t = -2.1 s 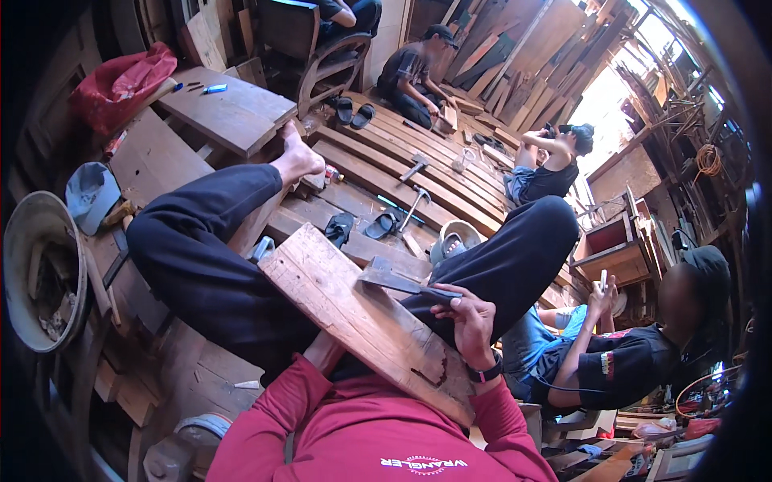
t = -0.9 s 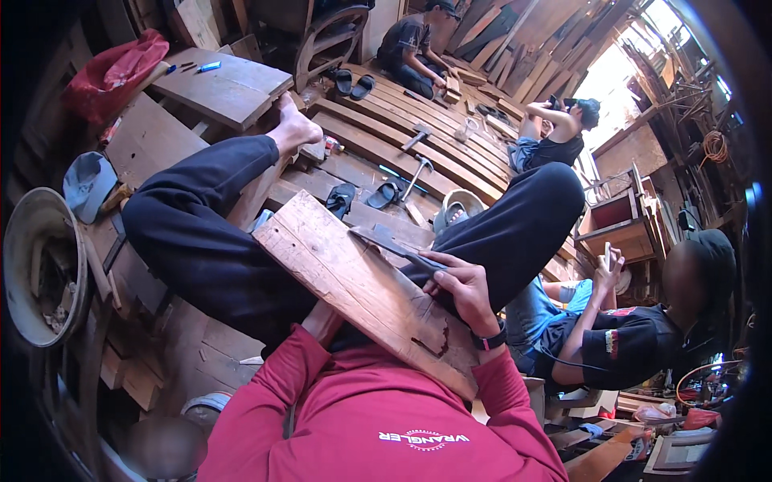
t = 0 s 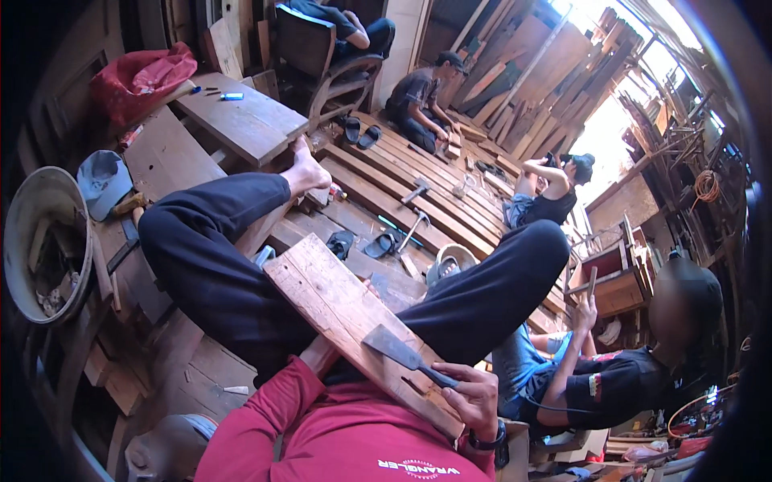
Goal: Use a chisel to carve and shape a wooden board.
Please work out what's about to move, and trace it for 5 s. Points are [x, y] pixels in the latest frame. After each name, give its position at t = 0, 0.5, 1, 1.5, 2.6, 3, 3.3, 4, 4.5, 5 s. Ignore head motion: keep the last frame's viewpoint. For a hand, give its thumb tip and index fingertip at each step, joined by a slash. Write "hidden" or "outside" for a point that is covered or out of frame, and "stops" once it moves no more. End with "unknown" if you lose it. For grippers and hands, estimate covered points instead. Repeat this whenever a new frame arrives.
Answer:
wide chisel with dark handle: [413, 358] [414, 358] [430, 366] [419, 360] [431, 370] [432, 369] [451, 374] [421, 362] [425, 360] [417, 355]
right hand: [442, 387]/[436, 380] [450, 386]/[443, 379] [468, 386]/[463, 380] [458, 382]/[452, 376] [470, 389]/[463, 380] [473, 387]/[467, 382] [490, 387]/[487, 387] [459, 387]/[456, 381] [460, 384]/[459, 382] [453, 384]/[453, 380]

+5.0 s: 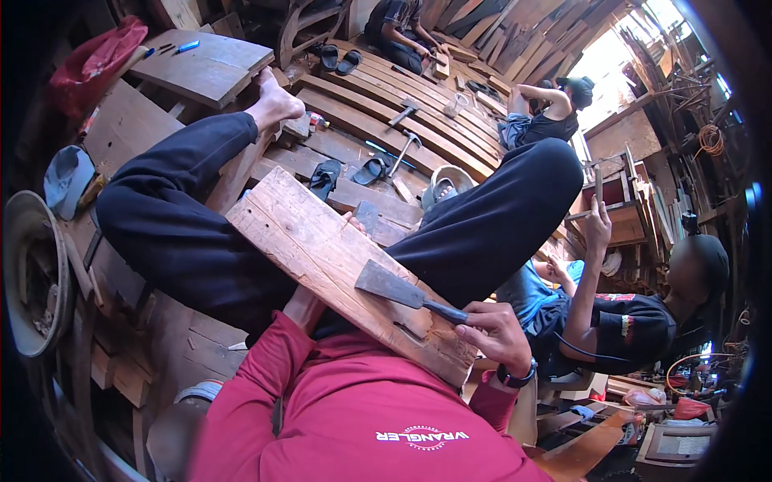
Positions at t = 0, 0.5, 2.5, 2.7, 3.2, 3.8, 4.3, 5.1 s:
wooden board: [350, 276] [350, 275] [344, 278] [355, 270] [349, 274] [350, 276] [346, 282] [340, 288]
wide chisel with dark handle: [413, 295] [420, 293] [387, 296] [430, 300] [420, 298] [425, 295] [451, 317] [438, 325]
left hand: [330, 211]/[342, 216] [333, 211]/[345, 217] [324, 210]/[328, 223] [335, 209]/[345, 216] [325, 213]/[346, 211] [330, 212]/[345, 217] [330, 213]/[334, 226] [327, 214]/[330, 226]
right hand: [456, 327]/[456, 322] [466, 320]/[462, 313] [429, 319]/[427, 313] [467, 315]/[463, 309] [459, 316]/[457, 309] [469, 311]/[462, 304] [492, 325]/[491, 316] [476, 330]/[476, 325]

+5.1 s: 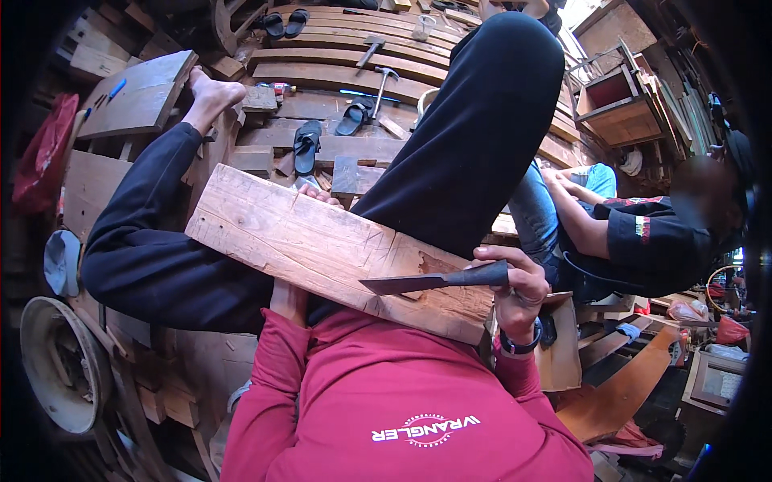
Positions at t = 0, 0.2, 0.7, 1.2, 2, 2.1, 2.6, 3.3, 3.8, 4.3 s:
wooden board: [334, 255] [332, 252] [333, 262] [334, 255] [337, 254] [338, 252] [339, 249] [345, 228] [348, 226] [350, 223]
wide chisel with dark handle: [437, 281] [438, 285] [422, 304] [419, 312] [390, 301] [398, 306] [401, 305] [373, 286] [362, 279] [351, 273]
left hand: [299, 182]/[302, 195] [301, 177]/[307, 189] [290, 182]/[301, 192] [285, 182]/[301, 192] [279, 184]/[303, 193] [277, 184]/[303, 193] [260, 181]/[288, 188] [196, 56]/[220, 77] stops
right hand: [485, 278]/[481, 273] [481, 289]/[478, 286] [460, 334]/[463, 327] [465, 332]/[473, 330] [441, 324]/[426, 311] [447, 326]/[437, 316] [452, 325]/[439, 314] [419, 315]/[413, 301] [402, 316]/[396, 300] [395, 311]/[385, 294]

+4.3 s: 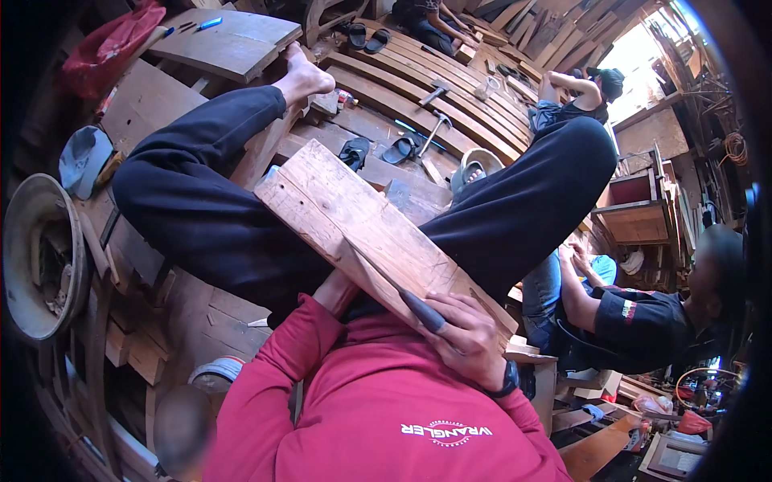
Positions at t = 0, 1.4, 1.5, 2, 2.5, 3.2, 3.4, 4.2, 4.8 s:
wide chisel with dark handle: [396, 287] [375, 266] [369, 257] [336, 219] [374, 237] [449, 279] [405, 260] [433, 267] [408, 239]
left hand: [295, 33]/[309, 66] [341, 178]/[363, 194] [344, 182]/[364, 198] [357, 198]/[373, 213] [359, 191]/[369, 203] [363, 191]/[370, 200] [362, 194]/[368, 203] [361, 195]/[371, 199] [366, 204]/[386, 198]
right hand: [424, 331]/[423, 313] [410, 311]/[401, 288] [405, 302]/[397, 278] [378, 264]/[372, 242] [410, 276]/[413, 268] [485, 301]/[482, 298] [442, 303]/[446, 299] [467, 304]/[467, 296] [444, 271]/[447, 268]

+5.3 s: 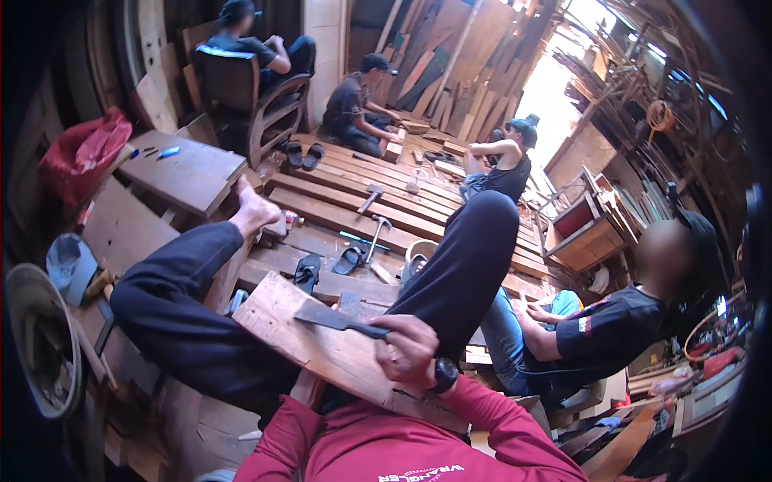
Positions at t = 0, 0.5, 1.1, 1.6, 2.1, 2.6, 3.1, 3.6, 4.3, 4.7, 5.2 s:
wooden board: [343, 353] [343, 354] [287, 348] [259, 348] [262, 353] [263, 352] [267, 353] [259, 348] [258, 345] [266, 346] [263, 353]
wide chisel with dark handle: [344, 322] [325, 306] [301, 346] [267, 343] [282, 351] [285, 352] [291, 354] [293, 356] [290, 355] [314, 354] [298, 358]
left hand: [322, 308]/[335, 306] [312, 307]/[330, 297] [271, 284]/[271, 299] [228, 278]/[229, 294] [225, 277]/[226, 297] [224, 276]/[226, 296] [226, 278]/[229, 297] [225, 283]/[226, 297] [240, 282]/[242, 298] [245, 278]/[246, 292] [221, 275]/[223, 296]
right hand: [382, 335]/[384, 335] [364, 333]/[361, 324] [347, 374]/[350, 370] [318, 374]/[322, 370] [331, 373]/[336, 370] [338, 372]/[347, 370] [344, 371]/[349, 368] [345, 374]/[343, 367] [346, 383]/[350, 378] [367, 377]/[367, 371] [347, 380]/[345, 376]

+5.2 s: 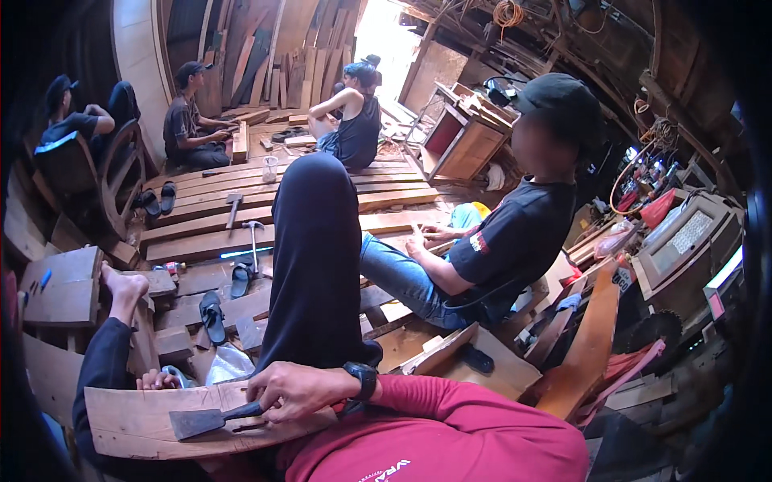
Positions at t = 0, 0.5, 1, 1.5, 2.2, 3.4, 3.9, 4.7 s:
wide chisel with dark handle: [218, 418] [216, 417] [207, 421] [213, 412] [206, 419] [213, 428] [209, 431] [216, 425]
right hand: [268, 415]/[267, 411] [265, 408]/[267, 407] [260, 412]/[265, 406] [259, 397]/[257, 393] [251, 402]/[249, 398] [234, 432]/[202, 412] [221, 440]/[199, 429] [227, 431]/[206, 423]

